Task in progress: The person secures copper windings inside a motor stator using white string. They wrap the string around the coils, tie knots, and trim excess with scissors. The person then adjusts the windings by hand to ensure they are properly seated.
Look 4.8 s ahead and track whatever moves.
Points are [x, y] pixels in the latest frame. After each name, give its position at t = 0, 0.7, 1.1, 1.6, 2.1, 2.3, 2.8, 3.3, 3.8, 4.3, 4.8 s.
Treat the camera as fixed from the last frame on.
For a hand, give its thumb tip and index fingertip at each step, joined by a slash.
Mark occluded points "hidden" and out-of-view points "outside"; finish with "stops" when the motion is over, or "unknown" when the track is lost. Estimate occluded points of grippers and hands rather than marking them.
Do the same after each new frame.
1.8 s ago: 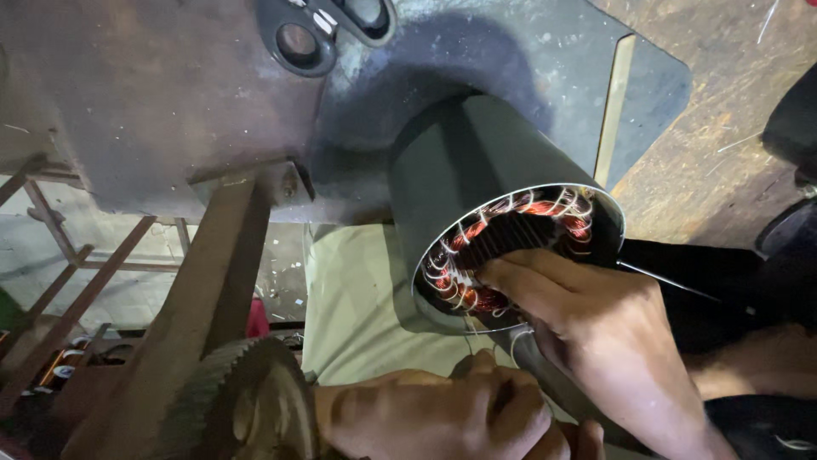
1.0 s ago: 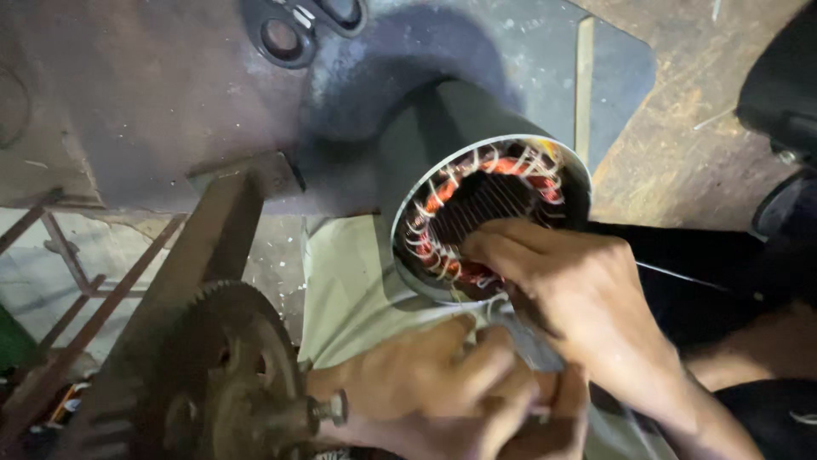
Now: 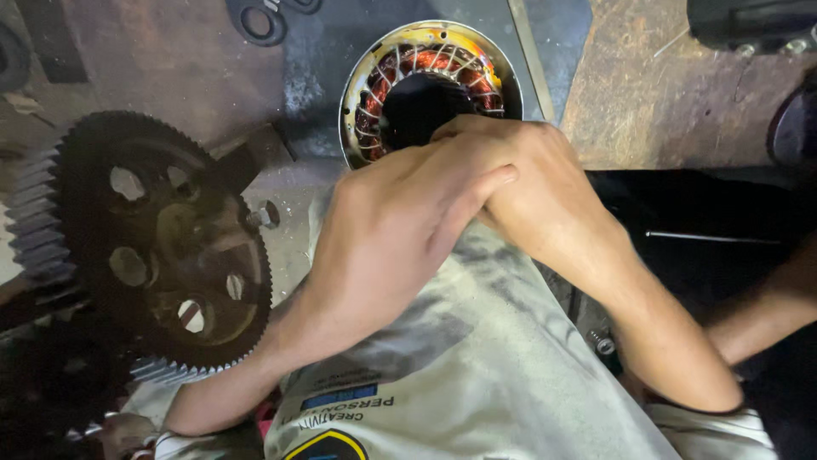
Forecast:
motor stator with copper windings: [431, 109] [430, 113] [416, 100] [409, 103] [411, 79] [411, 83] [422, 86] [431, 90] [419, 84] [426, 76] [408, 83]
white lacing string: hidden [442, 165] [422, 146] [436, 186] [461, 215] [482, 224] [460, 214] [456, 226] [457, 237] [453, 206] [449, 175]
bent copper wire needle: hidden hidden hidden hidden hidden hidden hidden [484, 334] [466, 329] [437, 322] [492, 255]
left hand: [496, 187]/[488, 159] [434, 188]/[440, 151] [410, 201]/[422, 177] [410, 201]/[423, 175] [410, 196]/[424, 169] [415, 199]/[427, 170] [416, 199]/[432, 170] [422, 192]/[434, 162] [419, 184]/[423, 169] [427, 187]/[428, 169] [454, 268]/[493, 241]
right hand: [467, 191]/[447, 156] [449, 189]/[464, 189] [434, 149]/[452, 146] [454, 228]/[461, 207] [566, 287]/[558, 285] [552, 216]/[548, 208] [465, 227]/[460, 223] [457, 261]/[454, 260] [457, 255]/[450, 259] [426, 260]/[447, 266] [499, 201]/[497, 199]

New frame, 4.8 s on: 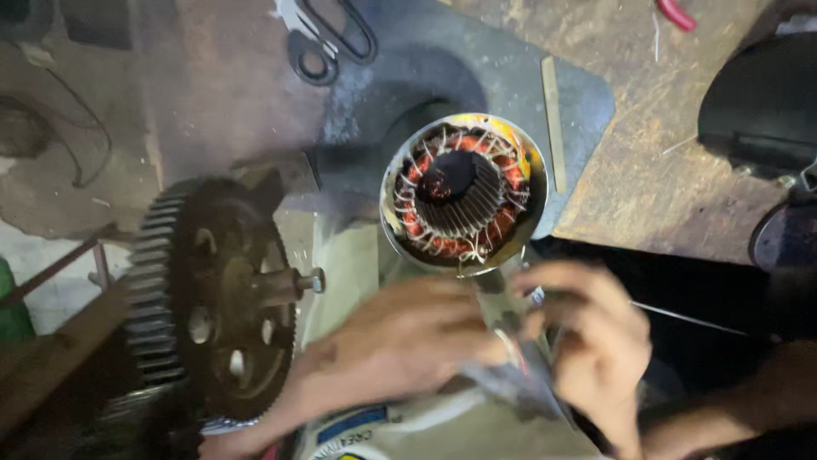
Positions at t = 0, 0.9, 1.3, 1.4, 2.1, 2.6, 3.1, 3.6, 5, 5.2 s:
motor stator with copper windings: [461, 189] [444, 172] [431, 186] [437, 184] [441, 189] [441, 189] [441, 189] [441, 189] [471, 211] [476, 204]
white lacing string: [483, 271] [455, 257] [431, 268] [438, 272] [465, 268] [477, 281] [462, 281] [545, 387] [491, 283] [488, 276]
bent copper wire needle: [511, 348] [447, 278] [476, 303] [483, 310] [533, 355] [599, 404] [564, 383] hidden hidden hidden
left hand: [474, 351]/[514, 338] [444, 223]/[465, 209] [452, 380]/[474, 374] [453, 386]/[467, 378] [490, 355]/[524, 323] [528, 368]/[544, 344] [509, 394]/[539, 370] [493, 382]/[502, 363] [469, 289]/[481, 262] [473, 274]/[480, 258]
right hand: [529, 315]/[522, 300] [461, 237]/[460, 234] [456, 268]/[445, 229] [465, 270]/[449, 235] [530, 358]/[556, 318] [575, 393]/[606, 405] [581, 369]/[600, 373] [549, 323]/[558, 310] [501, 264]/[497, 250] [495, 263]/[483, 244]

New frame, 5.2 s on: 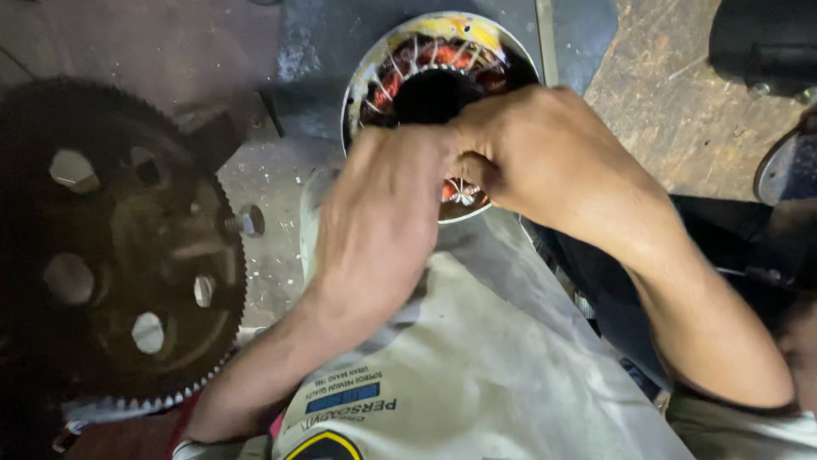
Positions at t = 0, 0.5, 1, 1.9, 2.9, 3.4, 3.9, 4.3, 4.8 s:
motor stator with copper windings: [443, 109] [438, 112] [443, 126] [431, 120] [428, 135] [402, 152] [432, 113] [418, 104] [424, 110]
white lacing string: [460, 193] [450, 178] [440, 164] [451, 196] [450, 221] [449, 205] [447, 188] [432, 182] [443, 193]
bent copper wire needle: hidden hidden hidden hidden [545, 269] [530, 109] outside stops
left hand: [437, 174]/[444, 150] [451, 176]/[453, 145] [415, 230]/[433, 205] [399, 215]/[424, 183] [394, 222]/[430, 187] [390, 227]/[436, 192] [403, 231]/[434, 184] [397, 212]/[423, 170] [404, 228]/[422, 177]
right hand: [465, 170]/[451, 148] [456, 196]/[461, 179] [457, 177]/[461, 170] [471, 230]/[476, 202] [529, 289]/[512, 272] [691, 267]/[709, 282] [546, 86]/[565, 62] [424, 170]/[430, 155] [482, 208]/[479, 198]

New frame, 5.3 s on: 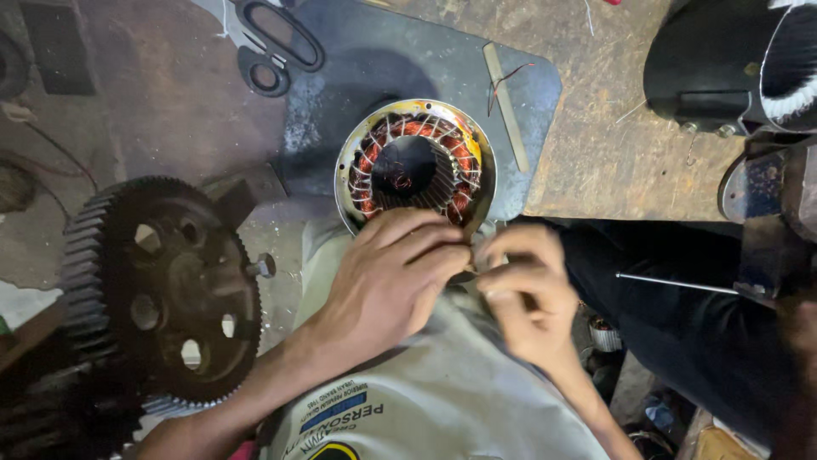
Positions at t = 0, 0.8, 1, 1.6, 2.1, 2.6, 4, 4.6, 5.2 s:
motor stator with copper windings: [415, 172] [423, 180] [421, 173] [400, 149] [401, 156] [405, 150] [412, 168] [416, 165] [409, 174]
white lacing string: [472, 266] [443, 236] [438, 228] [455, 206] [450, 208] [447, 202] [451, 262] [459, 255] [448, 248]
flat wooden stick: [507, 107] [505, 98] [504, 144] [527, 236] [469, 235] [470, 242] [513, 158] stops
left hand: [450, 278]/[464, 256] [445, 200]/[462, 192] [441, 190]/[453, 183] [434, 191]/[451, 191] [430, 195]/[441, 188] [430, 193]/[445, 178] [425, 253]/[425, 198] [407, 235]/[426, 195] [416, 248]/[427, 221]
right hand: [496, 274]/[500, 275] [512, 130]/[526, 106] [521, 173]/[519, 138] [482, 269]/[466, 239] [476, 277]/[455, 248] [470, 276]/[446, 240] [462, 274]/[454, 280] [474, 275]/[475, 302] [466, 255]/[454, 255]

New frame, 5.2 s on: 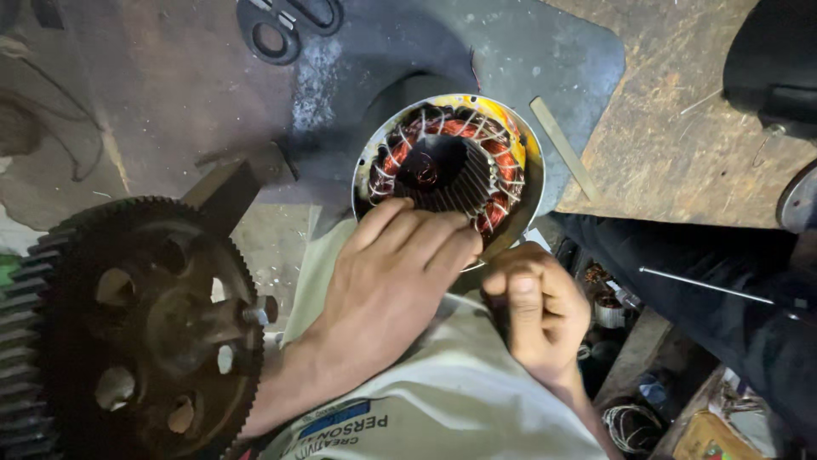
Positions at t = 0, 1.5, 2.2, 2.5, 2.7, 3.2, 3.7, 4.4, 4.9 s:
motor stator with copper windings: [447, 179] [461, 209] stops
white lacing string: [484, 262] [457, 228] [463, 248] [464, 255] [452, 279] [465, 258] [457, 255] [473, 241] [497, 256]
left hand: [451, 269]/[466, 239] [433, 299]/[450, 267] [461, 271]/[465, 238] [421, 282]/[430, 255] [461, 376]/[478, 358] [428, 256]/[435, 240] [445, 243]/[434, 230] [466, 230]/[466, 220] [480, 213]/[479, 217]
right hand: [507, 277]/[491, 273] [481, 265]/[479, 253] [480, 268]/[481, 256] [476, 268]/[476, 253] [474, 269]/[474, 259] [469, 264]/[471, 246] [470, 269]/[469, 245] [467, 258]/[486, 252] [474, 259]/[491, 247]

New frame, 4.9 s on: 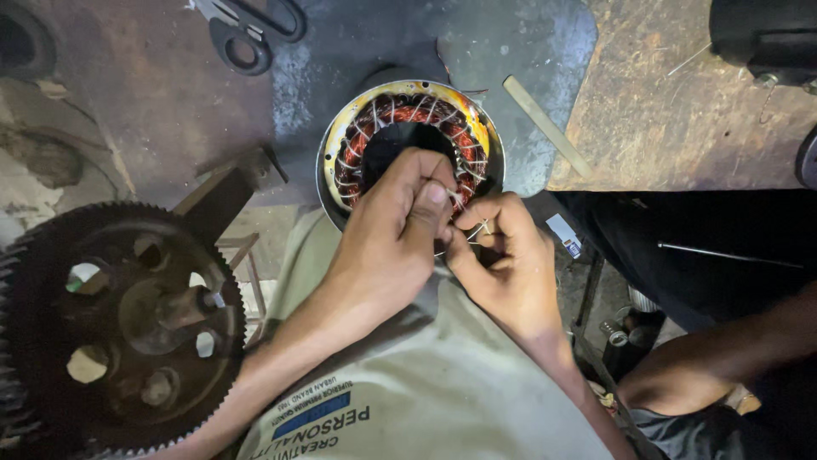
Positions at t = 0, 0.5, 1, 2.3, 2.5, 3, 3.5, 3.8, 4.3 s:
white lacing string: [472, 230] [435, 248] [393, 259] [451, 213] [400, 218] [382, 226] [392, 224] [410, 190] [410, 179]
left hand: [443, 185]/[445, 190] [433, 215]/[442, 215] [421, 245]/[419, 211] [413, 247]/[409, 229] [380, 234]/[372, 217] [352, 293]/[348, 234] [363, 260]/[362, 228] [384, 222]/[394, 217] [399, 223]/[404, 220]
right hand: [454, 237]/[469, 223] [456, 296]/[446, 290] [468, 285]/[460, 276] [422, 235]/[420, 199] [431, 222]/[428, 204] [432, 193]/[412, 172] [435, 188]/[425, 176] [427, 160]/[426, 157] [420, 143]/[428, 148]

